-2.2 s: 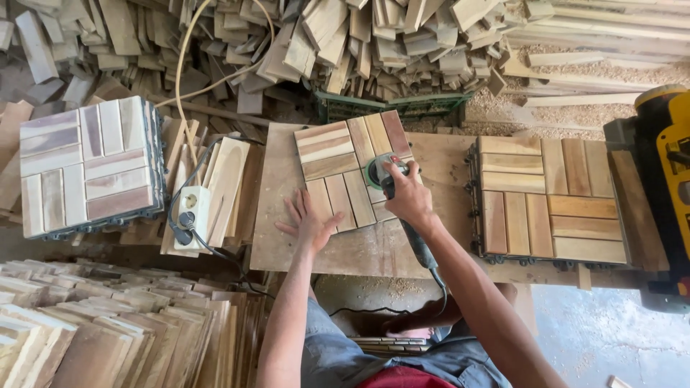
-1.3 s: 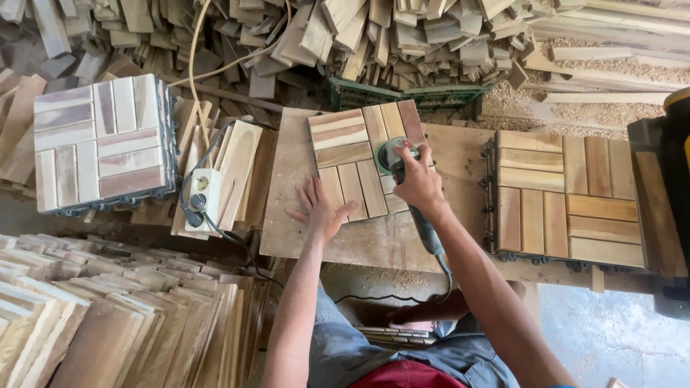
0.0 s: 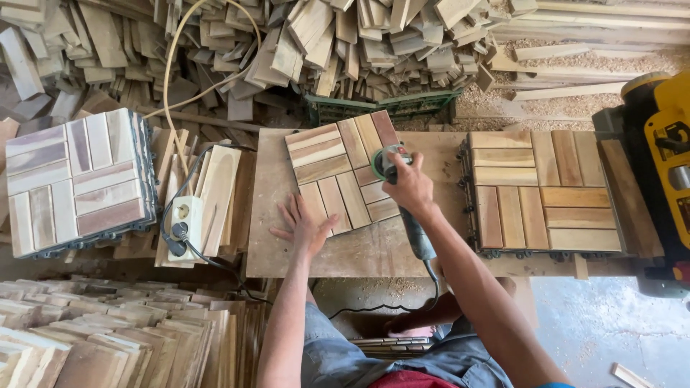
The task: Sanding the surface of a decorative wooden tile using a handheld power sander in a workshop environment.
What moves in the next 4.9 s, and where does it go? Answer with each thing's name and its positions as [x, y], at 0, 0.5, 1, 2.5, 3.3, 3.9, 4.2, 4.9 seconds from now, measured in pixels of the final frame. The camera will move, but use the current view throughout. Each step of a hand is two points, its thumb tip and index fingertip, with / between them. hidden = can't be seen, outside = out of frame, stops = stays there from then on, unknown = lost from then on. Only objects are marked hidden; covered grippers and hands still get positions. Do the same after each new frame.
handheld power sander with green disc: [404, 202] [393, 206] [419, 201] [386, 212] [418, 208] [399, 210] [425, 206] [388, 212]
right hand: [388, 187]/[390, 159] [375, 192]/[373, 162] [402, 182]/[406, 152] [368, 199]/[364, 167] [402, 189]/[405, 160] [382, 196]/[381, 166] [409, 188]/[413, 158] [370, 199]/[367, 168]

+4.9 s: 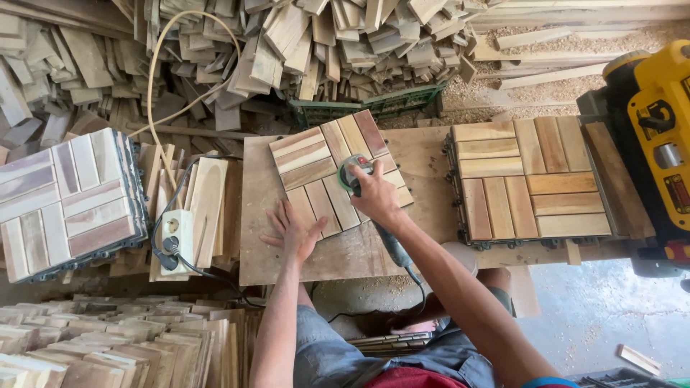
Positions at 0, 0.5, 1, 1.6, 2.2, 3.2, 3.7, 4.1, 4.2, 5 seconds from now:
handheld power sander with green disc: [375, 210] [406, 198] [379, 213] [417, 205] [409, 211] [408, 211] [410, 212] [409, 210] [407, 211] [399, 214]
right hand: [357, 199]/[351, 168] [389, 182]/[391, 151] [361, 201]/[357, 169] [399, 188]/[402, 158] [391, 196]/[391, 164] [391, 196]/[392, 164] [392, 196]/[394, 164] [391, 195]/[392, 163] [389, 196]/[390, 164] [381, 200]/[379, 168]

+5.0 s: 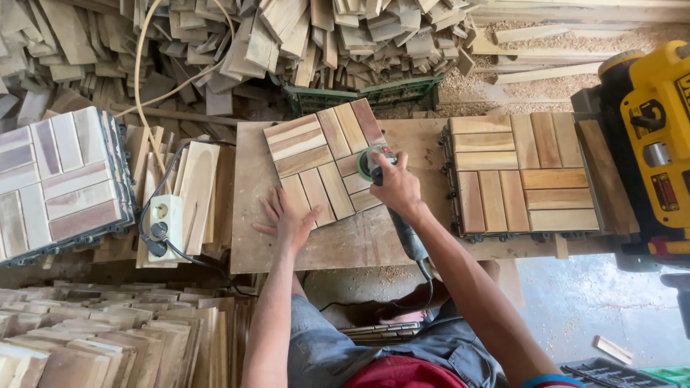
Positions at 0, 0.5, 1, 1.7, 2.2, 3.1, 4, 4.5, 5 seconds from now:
handheld power sander with green disc: [392, 204] [410, 197] [405, 189] [376, 201] [406, 190] [406, 219] [415, 210] [382, 227] [413, 217]
right hand: [375, 189]/[374, 157] [393, 180]/[397, 147] [389, 170]/[394, 139] [359, 187]/[356, 156] [392, 172]/[396, 140] [388, 201]/[391, 171] [397, 190]/[403, 159] [363, 214]/[358, 182] [394, 198]/[398, 167]

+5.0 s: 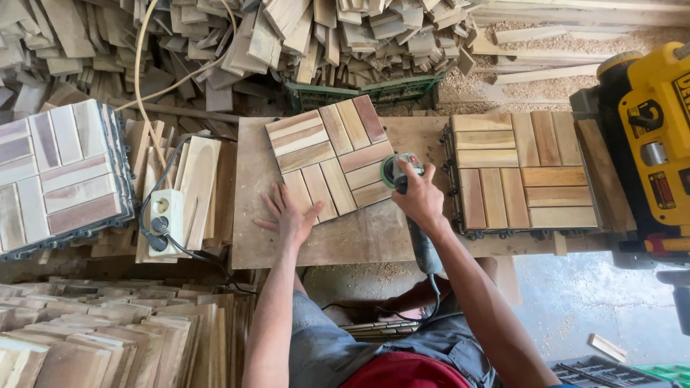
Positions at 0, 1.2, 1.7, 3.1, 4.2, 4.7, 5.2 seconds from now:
handheld power sander with green disc: [415, 214] [421, 216] [392, 227] [406, 225] [391, 224] [386, 228] [414, 218]
right hand: [396, 195]/[400, 165] [405, 197]/[409, 165] [371, 215]/[368, 181] [386, 208]/[387, 175] [374, 211]/[371, 178] [366, 215]/[363, 182] [394, 202]/[397, 171]

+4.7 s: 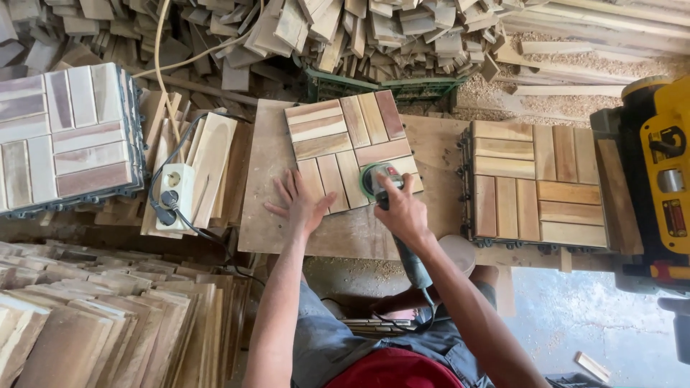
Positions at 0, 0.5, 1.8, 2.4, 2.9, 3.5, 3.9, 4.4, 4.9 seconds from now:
handheld power sander with green disc: [398, 225] [427, 219] [408, 232] [425, 228] [401, 229] [413, 225] [405, 226] [416, 225] [420, 227]
right hand: [379, 210]/[379, 178] [408, 201]/[415, 169] [389, 217]/[390, 183] [407, 210]/[412, 177] [383, 215]/[383, 181] [393, 208]/[395, 175] [386, 212]/[387, 178] [398, 208]/[401, 175] [403, 209]/[406, 176]

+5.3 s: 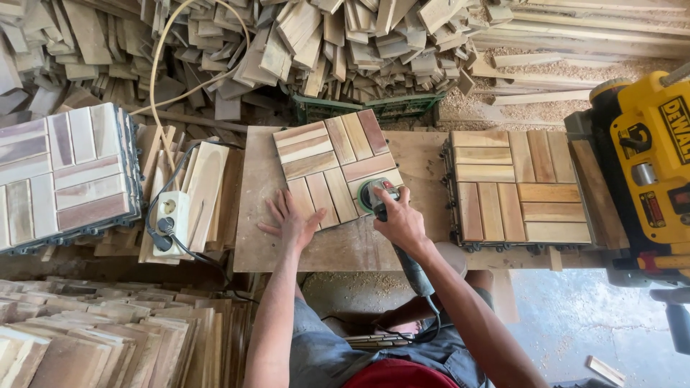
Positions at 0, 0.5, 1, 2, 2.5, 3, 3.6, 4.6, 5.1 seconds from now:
handheld power sander with green disc: [397, 237] [397, 231] [391, 230] [414, 220] [376, 230] [405, 218] [387, 208] [404, 195] [372, 200]
right hand: [378, 223]/[376, 191] [378, 218]/[376, 186] [371, 217]/[368, 186] [399, 200]/[405, 170] [357, 218]/[352, 185] [388, 202]/[388, 171] [372, 193]/[370, 163] [389, 179]/[392, 149] [357, 187]/[352, 156]

